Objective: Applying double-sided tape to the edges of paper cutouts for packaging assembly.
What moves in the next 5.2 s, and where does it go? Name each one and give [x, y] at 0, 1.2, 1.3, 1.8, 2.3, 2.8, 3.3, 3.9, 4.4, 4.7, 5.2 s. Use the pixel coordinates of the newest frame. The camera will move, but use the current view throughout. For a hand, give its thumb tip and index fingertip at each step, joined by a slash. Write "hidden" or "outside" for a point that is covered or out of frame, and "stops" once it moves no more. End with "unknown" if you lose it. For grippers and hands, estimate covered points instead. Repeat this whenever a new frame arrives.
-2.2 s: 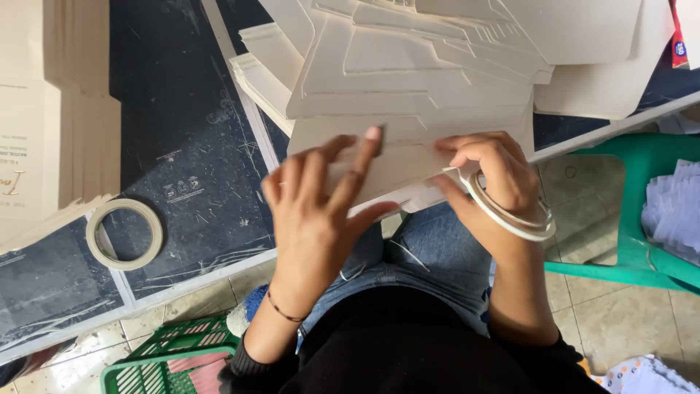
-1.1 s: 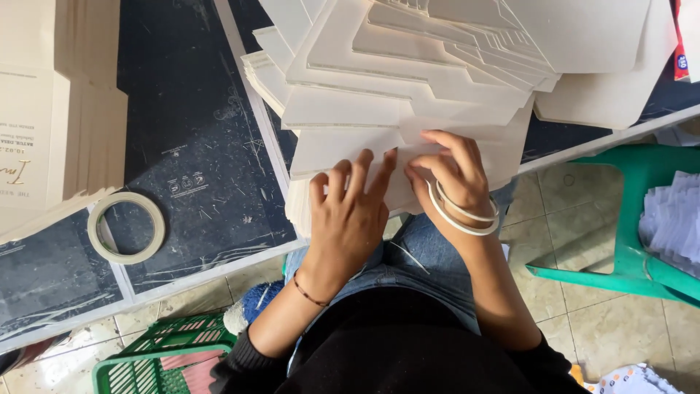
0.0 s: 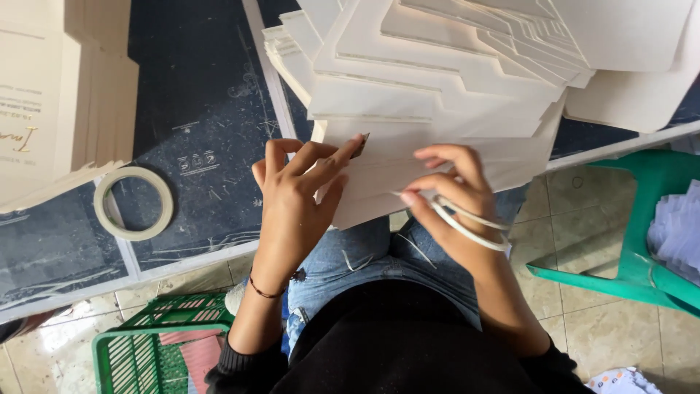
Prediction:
thin white double-sided tape roll: [470, 223] [503, 203] [500, 204] [499, 230] [434, 248] [424, 250] [507, 218] [510, 211] [491, 201] [490, 226] [409, 230]
small dark cutter blade: [360, 146] [361, 179] [370, 190] [434, 173] [351, 178] [335, 183] [371, 184] [418, 143] [416, 154] [378, 149] [315, 140]
left hand: [337, 181]/[358, 141] [342, 198]/[355, 181] [347, 202]/[367, 190] [419, 195]/[440, 174] [340, 208]/[349, 168] [344, 217]/[329, 173] [371, 215]/[368, 178] [389, 160]/[414, 135] [389, 176]/[411, 153] [403, 173]/[431, 149] [327, 192]/[308, 134]
right hand: [406, 191]/[414, 191] [449, 167]/[462, 169] [449, 169]/[461, 171] [448, 179]/[457, 185] [380, 223]/[383, 221] [366, 219]/[372, 199] [451, 183]/[468, 186] [456, 162]/[471, 169] [434, 156]/[452, 158] [438, 180]/[445, 182] [347, 203]/[349, 203]

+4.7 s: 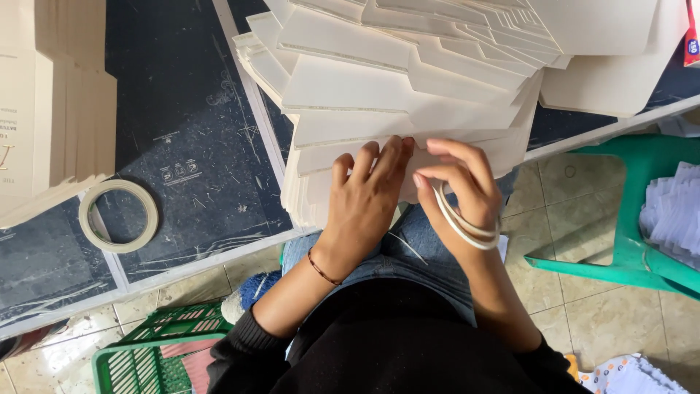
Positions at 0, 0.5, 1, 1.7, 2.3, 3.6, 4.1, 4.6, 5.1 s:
thin white double-sided tape roll: [467, 216] [388, 224] [440, 205] [477, 191] [466, 212] [477, 209] [475, 200] [467, 222] [391, 242]
small dark cutter blade: [354, 146] [291, 141] [299, 156] [404, 134] [410, 157] [352, 180] [388, 123] [415, 159] [317, 187]
left hand: [382, 169]/[407, 144] [307, 192]/[283, 135] [314, 196]/[290, 147] [390, 162]/[400, 131] [378, 181]/[406, 158] [349, 205]/[347, 174] [364, 150]/[383, 120] [386, 179]/[407, 156] [318, 220]/[313, 179]
right hand: [415, 173]/[421, 175] [327, 201]/[328, 200] [386, 174]/[399, 174] [422, 152]/[432, 154] [413, 171]/[417, 167] [421, 176]/[437, 178] [427, 158]/[436, 161] [419, 177]/[422, 178] [336, 222]/[335, 220]

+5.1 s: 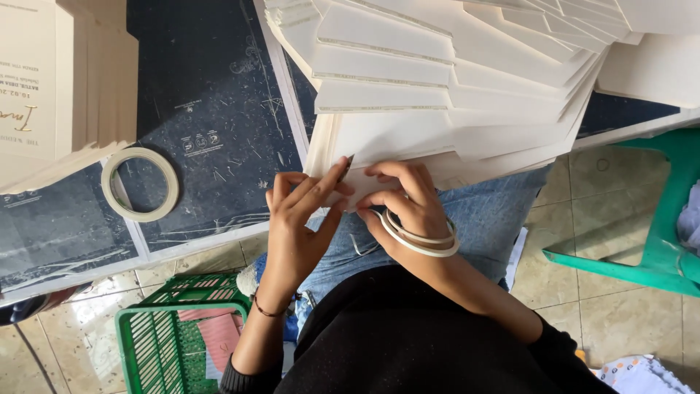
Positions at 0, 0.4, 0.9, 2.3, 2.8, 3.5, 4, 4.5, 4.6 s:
thin white double-sided tape roll: [420, 231] [511, 208] [536, 211] [419, 232] [525, 200] [518, 186] [505, 218] [415, 227] [419, 231]
small dark cutter blade: [346, 167] [350, 178] [456, 151] [345, 168] [366, 170] [446, 105] [447, 142] [343, 160] [347, 162]
fanned bunch of white paper cutouts: [453, 66] [453, 66] [453, 66] [453, 66] [453, 66] [461, 41] [456, 51] [457, 59] [457, 59]
left hand: [343, 203]/[342, 159] [352, 202]/[348, 165] [450, 193]/[455, 147] [349, 203]/[342, 158] [354, 199]/[362, 165] [413, 135]/[443, 100] [415, 167]/[444, 140] [344, 201]/[338, 152] [348, 202]/[339, 154]
right hand: [362, 205]/[362, 204] [456, 175]/[466, 175] [473, 164]/[489, 170] [362, 204]/[362, 202] [467, 165]/[480, 169] [474, 137]/[476, 137] [451, 170]/[459, 171] [355, 198]/[360, 198] [358, 200]/[361, 199]

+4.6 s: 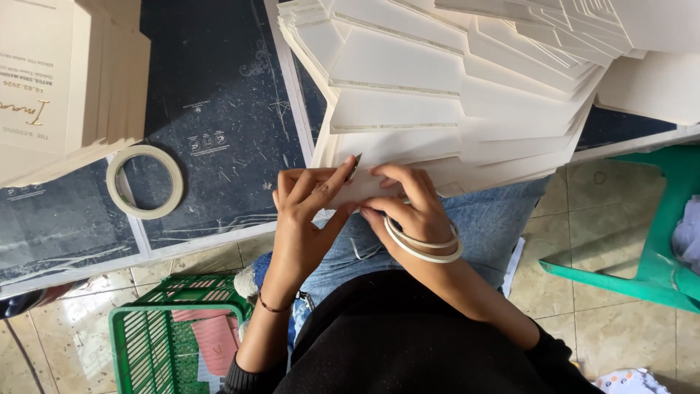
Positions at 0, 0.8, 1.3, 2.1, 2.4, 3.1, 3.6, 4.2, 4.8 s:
thin white double-sided tape roll: [423, 236] [550, 217] [547, 197] [630, 162] [542, 157] [507, 202] [504, 213] [429, 224] [547, 193]
small dark cutter blade: [354, 166] [471, 139] [459, 115] [331, 95] [344, 112] [453, 131] [461, 134] [357, 141] [365, 147]
fanned bunch of white paper cutouts: [464, 71] [464, 71] [472, 59] outside outside [474, 41] [474, 50] [474, 62] [474, 62]
left hand: [353, 206]/[347, 158] [446, 170]/[470, 134] [439, 170]/[460, 107] [368, 141]/[321, 90] [367, 152]/[335, 105] [448, 171]/[450, 124] [448, 178]/[459, 132] [352, 186]/[353, 133] [366, 186]/[360, 139]
right hand: [364, 205]/[367, 204] [487, 160]/[504, 168] [491, 140]/[496, 147] [608, 71]/[645, 102] [504, 89]/[528, 107] [462, 149]/[461, 147] [461, 163]/[462, 160] [373, 192]/[371, 192] [484, 153]/[501, 158]

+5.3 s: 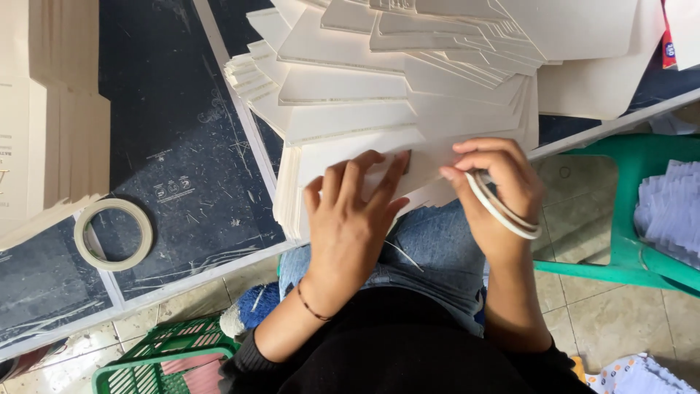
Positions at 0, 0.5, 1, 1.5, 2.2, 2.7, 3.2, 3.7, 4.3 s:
thin white double-sided tape roll: [503, 205] [498, 196] [511, 171] [520, 153] [450, 206] [416, 231] [418, 236] [485, 192] [482, 193]
small dark cutter blade: [408, 162] [349, 148] [280, 132] [337, 166] [382, 158] [337, 174] [326, 181] [322, 179] [394, 170]
fanned bunch of white paper cutouts: [411, 88] [410, 91] [388, 54] outside [399, 78] [391, 89] [391, 89] [391, 89] [384, 84]
left hand: [403, 201]/[404, 159] [324, 191]/[232, 144] [319, 184]/[268, 127] [358, 208]/[329, 163] [390, 193]/[386, 156] [329, 207]/[335, 168] [334, 218]/[320, 172] [333, 213]/[316, 172] [379, 188]/[392, 166]
right hand: [437, 166]/[455, 167] [416, 172]/[446, 166] [460, 112]/[482, 129] [494, 86]/[514, 114] [399, 163]/[401, 165] [359, 221]/[359, 218] [363, 204]/[364, 192] [436, 176]/[444, 173] [431, 160]/[436, 154]

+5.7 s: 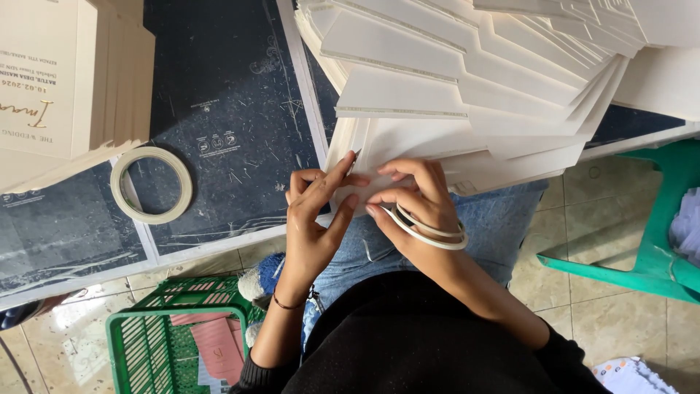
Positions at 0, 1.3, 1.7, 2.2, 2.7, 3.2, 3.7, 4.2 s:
thin white double-sided tape roll: [429, 224] [537, 190] [523, 222] [441, 228] [483, 229] [440, 231] [545, 203] [591, 220]
small dark cutter blade: [353, 161] [460, 125] [465, 142] [367, 163] [362, 167] [353, 163] [355, 175] [495, 137]
fanned bunch of white paper cutouts: [462, 71] [476, 57] [468, 65] [466, 72] stops
left hand: [357, 198]/[349, 152] [414, 154]/[458, 117] [431, 168]/[462, 143] [364, 196]/[366, 154] [360, 197]/[358, 156] [362, 202]/[347, 152] [364, 198]/[352, 164] [448, 156]/[494, 127]
right hand: [369, 203]/[374, 201] [496, 155]/[497, 145] [469, 180]/[476, 181] [381, 211]/[386, 209] [416, 200]/[417, 194] [379, 204]/[383, 199] [487, 170]/[502, 173] [523, 165]/[538, 173]

